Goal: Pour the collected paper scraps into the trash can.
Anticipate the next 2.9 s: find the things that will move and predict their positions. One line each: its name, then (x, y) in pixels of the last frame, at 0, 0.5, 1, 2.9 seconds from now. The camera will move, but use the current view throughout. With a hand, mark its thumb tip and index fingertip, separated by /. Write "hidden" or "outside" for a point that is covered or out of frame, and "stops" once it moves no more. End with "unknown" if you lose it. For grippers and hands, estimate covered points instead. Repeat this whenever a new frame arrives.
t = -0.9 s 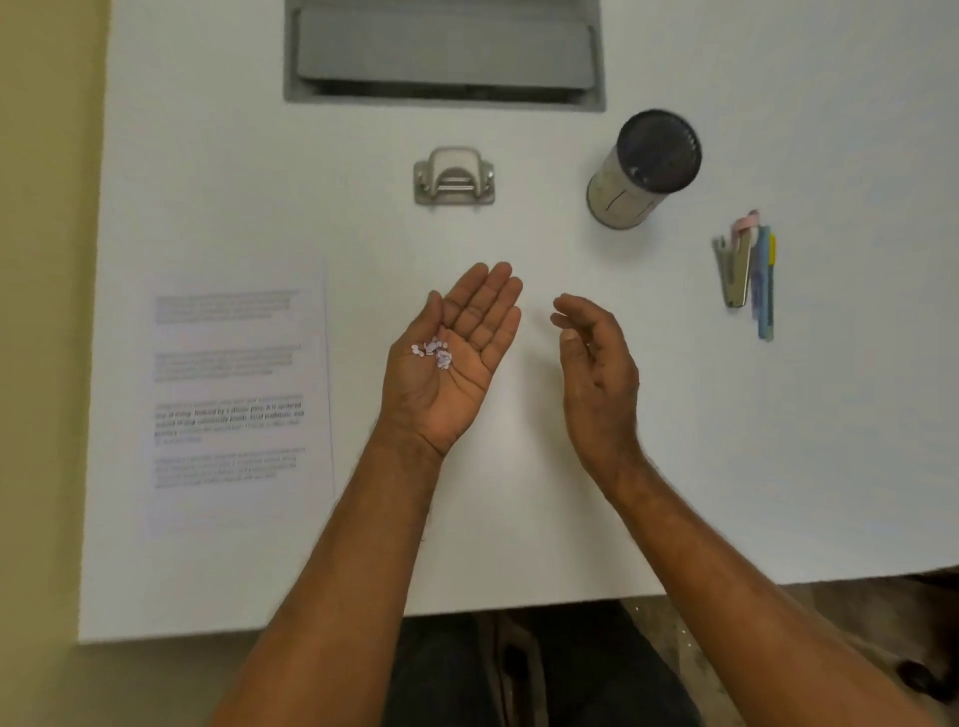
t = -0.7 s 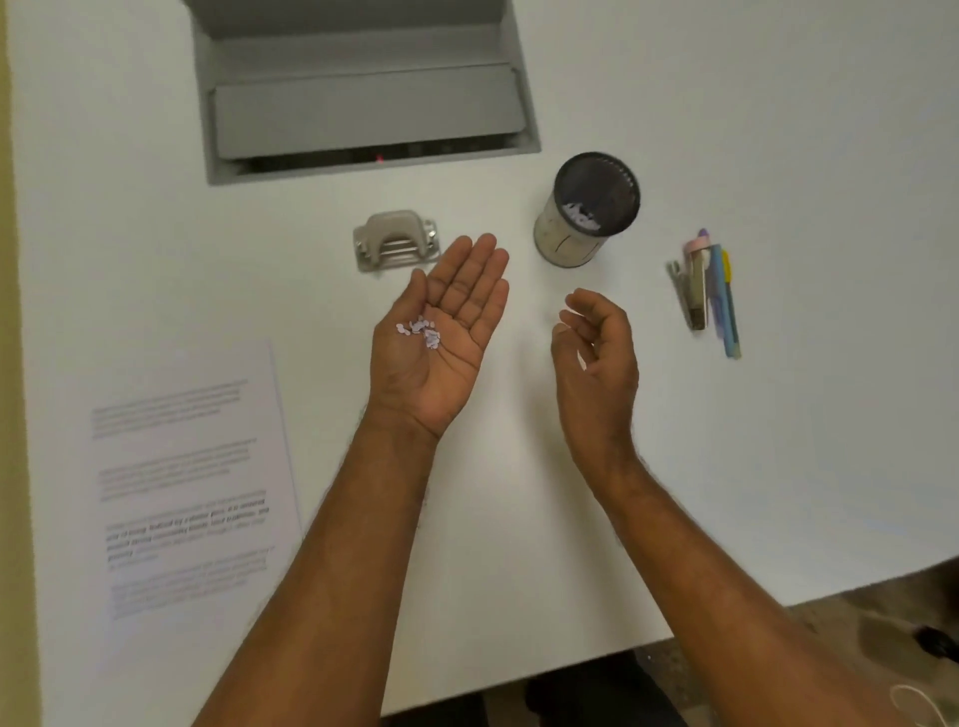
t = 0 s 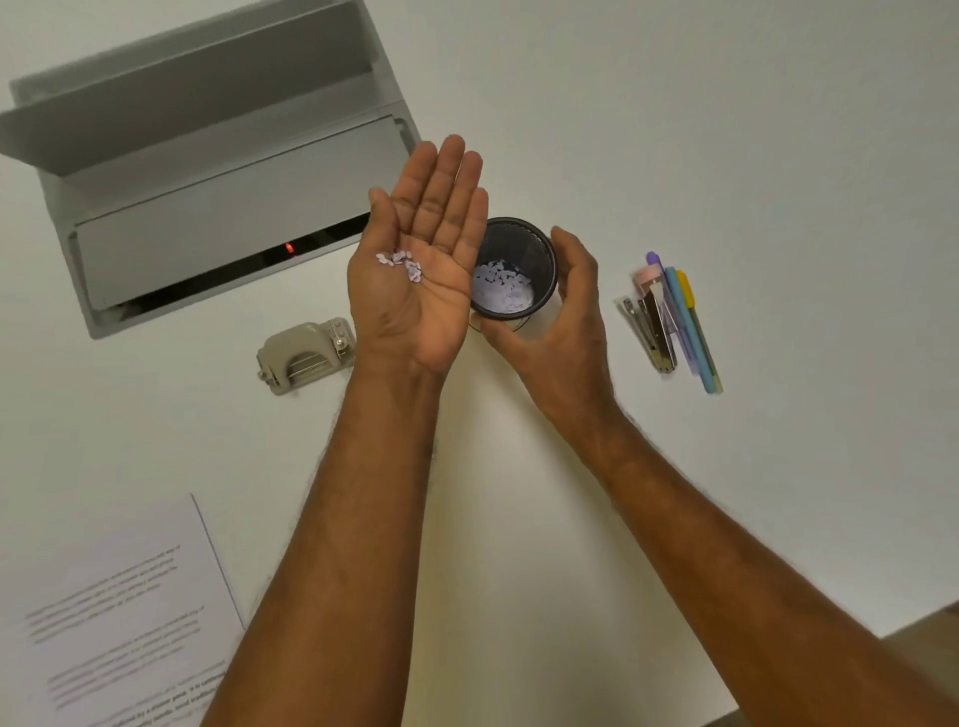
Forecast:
left hand: (390, 195)/(450, 163) (453, 176)/(511, 203) (492, 178)/(524, 196) (588, 209)/(518, 151)
right hand: (473, 315)/(554, 240) (476, 310)/(545, 241) (485, 311)/(541, 247) (496, 296)/(546, 231)

